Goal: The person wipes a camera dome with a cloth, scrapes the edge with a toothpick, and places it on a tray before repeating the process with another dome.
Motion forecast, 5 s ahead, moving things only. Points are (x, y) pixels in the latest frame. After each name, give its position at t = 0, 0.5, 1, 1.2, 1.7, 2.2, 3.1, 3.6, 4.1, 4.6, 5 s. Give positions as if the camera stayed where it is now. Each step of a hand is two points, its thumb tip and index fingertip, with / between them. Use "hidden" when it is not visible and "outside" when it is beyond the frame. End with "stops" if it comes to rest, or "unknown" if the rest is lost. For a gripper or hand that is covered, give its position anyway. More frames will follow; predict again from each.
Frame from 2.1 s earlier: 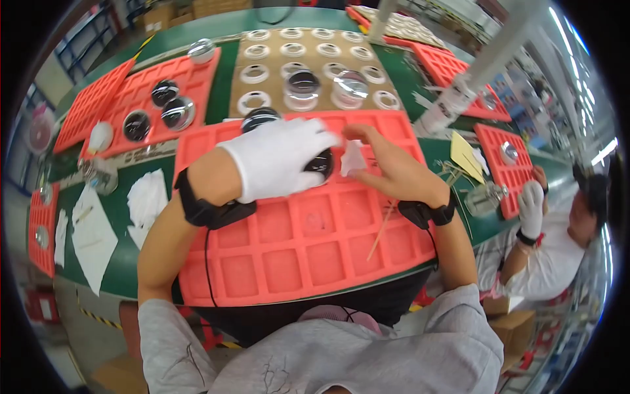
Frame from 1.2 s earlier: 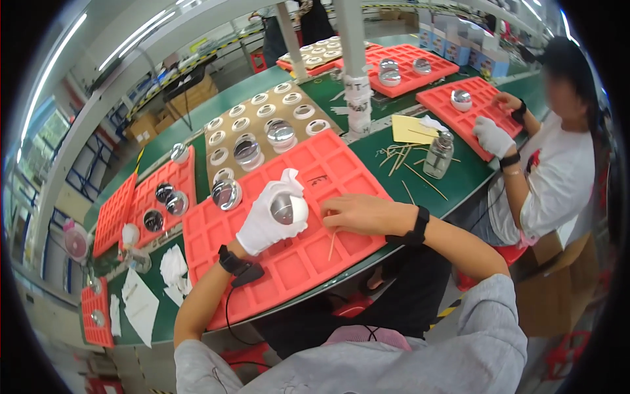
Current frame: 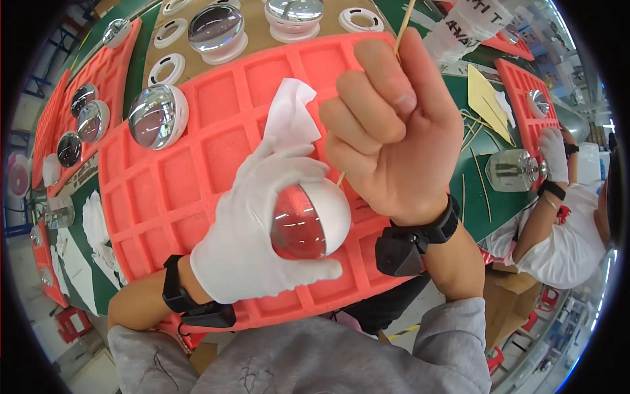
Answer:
camera dome with white base: (309, 219) (315, 226) (319, 229) (317, 228) (316, 222) (323, 232) (310, 227) (321, 238) (316, 230) stops
long wooden toothpick: (377, 97) (370, 110) (374, 112) (371, 112) (359, 117) (353, 116) (346, 130) (359, 124) (342, 138) (347, 134) (362, 129)
left hand: (326, 267)/(321, 173) (324, 256)/(330, 180) (324, 255)/(321, 166) (322, 261)/(338, 169) (321, 259)/(323, 160) (325, 270)/(328, 182) (320, 271)/(319, 161) (322, 268)/(330, 195) (320, 273)/(313, 177) (322, 266)/(321, 177) (319, 280)/(314, 186)
right hand: (404, 34)/(410, 106) (404, 38)/(400, 125) (411, 38)/(406, 129) (414, 42)/(406, 131) (410, 37)/(403, 128) (398, 39)/(392, 124) (397, 47)/(381, 136) (422, 41)/(396, 132) (402, 40)/(384, 152) (413, 36)/(393, 144) (428, 37)/(403, 143)

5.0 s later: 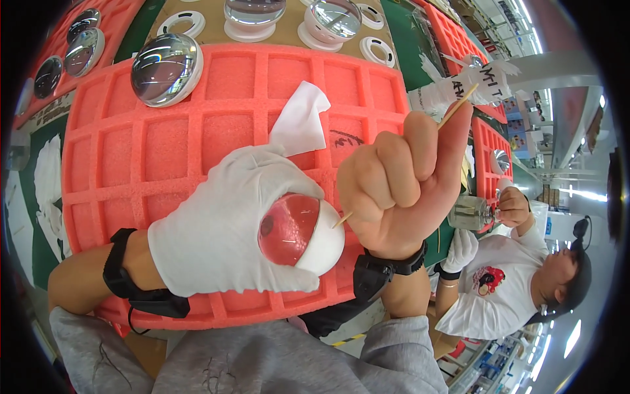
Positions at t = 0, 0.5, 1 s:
camera dome with white base: (301, 234) (306, 264) (301, 237)
long wooden toothpick: (408, 157) (392, 162) (400, 154)
left hand: (297, 282)/(313, 190) (300, 294)/(317, 224) (290, 250)/(317, 202)
right hand: (461, 103)/(422, 174) (445, 106)/(410, 185) (453, 104)/(419, 171)

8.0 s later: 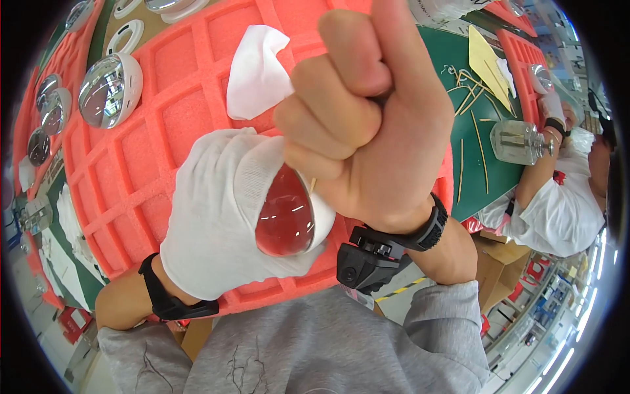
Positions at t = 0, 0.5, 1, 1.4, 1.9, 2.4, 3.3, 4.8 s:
camera dome with white base: (292, 212) (294, 217) (297, 210) (298, 222) (294, 229) (297, 225) (292, 211) (295, 212)
long wooden toothpick: hidden hidden (369, 76) hidden hidden hidden (340, 75) hidden
left hand: (300, 209)/(297, 164) (298, 220)/(293, 163) (302, 224)/(297, 178) (297, 229)/(293, 158) (299, 229)/(295, 163) (298, 225)/(296, 168) (301, 226)/(294, 157) (300, 230)/(300, 160)

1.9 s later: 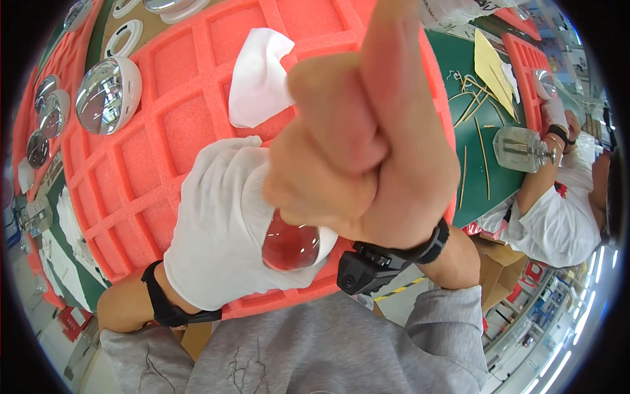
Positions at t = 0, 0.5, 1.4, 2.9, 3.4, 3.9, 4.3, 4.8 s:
camera dome with white base: (297, 238) (301, 235) (296, 221) (299, 222) (295, 219) (296, 230) (298, 223) (295, 217)
long wooden toothpick: hidden hidden (348, 88) hidden hidden outside outside (368, 92)

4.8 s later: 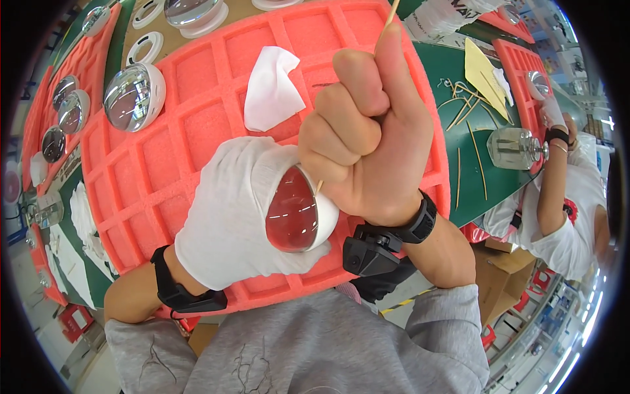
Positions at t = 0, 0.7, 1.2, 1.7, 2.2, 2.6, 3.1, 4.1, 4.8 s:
camera dome with white base: (300, 209) (298, 199) (296, 200) (295, 179) (293, 183) (286, 184) (287, 191) (295, 199) (314, 207)
long wooden toothpick: (359, 95) (374, 99) (392, 307) (363, 267) (350, 262) (340, 242) (321, 240) (337, 218) (374, 243)
left hand: (313, 234)/(306, 169) (318, 240)/(315, 165) (281, 235)/(337, 204) (287, 213)/(314, 147) (295, 210)/(318, 146) (298, 221)/(308, 142) (295, 240)/(317, 150) (295, 234)/(334, 171) (295, 214)/(339, 182)
right hand: (397, 29)/(380, 113) (408, 18)/(407, 132) (398, 327)/(369, 338) (358, 279)/(349, 255) (345, 241)/(343, 218) (341, 237)/(339, 214) (327, 248)/(323, 234) (336, 233)/(329, 227) (346, 226)/(352, 221)

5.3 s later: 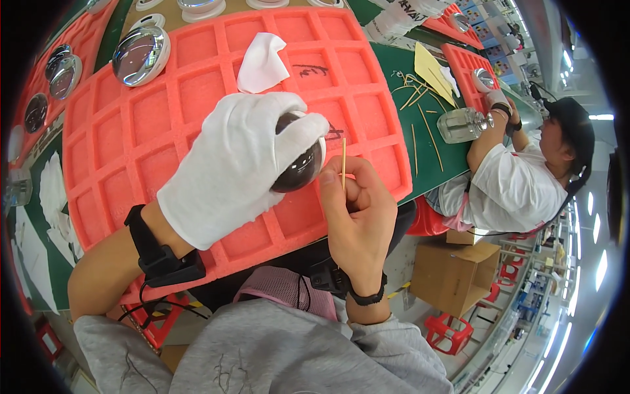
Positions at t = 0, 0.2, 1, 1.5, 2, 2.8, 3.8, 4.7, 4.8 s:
camera dome with white base: (297, 156) (297, 157) (299, 158) (288, 151) stops
long wooden toothpick: (344, 179) (344, 180) (351, 187) (333, 178) (401, 197) (376, 195) (350, 161) (332, 154) (330, 153)
left hand: (271, 172)/(321, 125) (273, 171)/(319, 125) (276, 170)/(315, 127) (274, 173)/(305, 116) (280, 191)/(307, 115) (284, 190)/(309, 112) (285, 185)/(310, 111) stops
right hand: (325, 175)/(322, 171) (322, 175)/(323, 172) (328, 180)/(322, 178) (334, 180)/(322, 186) (405, 173)/(398, 165) (375, 211)/(364, 184) (352, 162)/(343, 153) (352, 164)/(337, 149) (352, 163)/(337, 148)

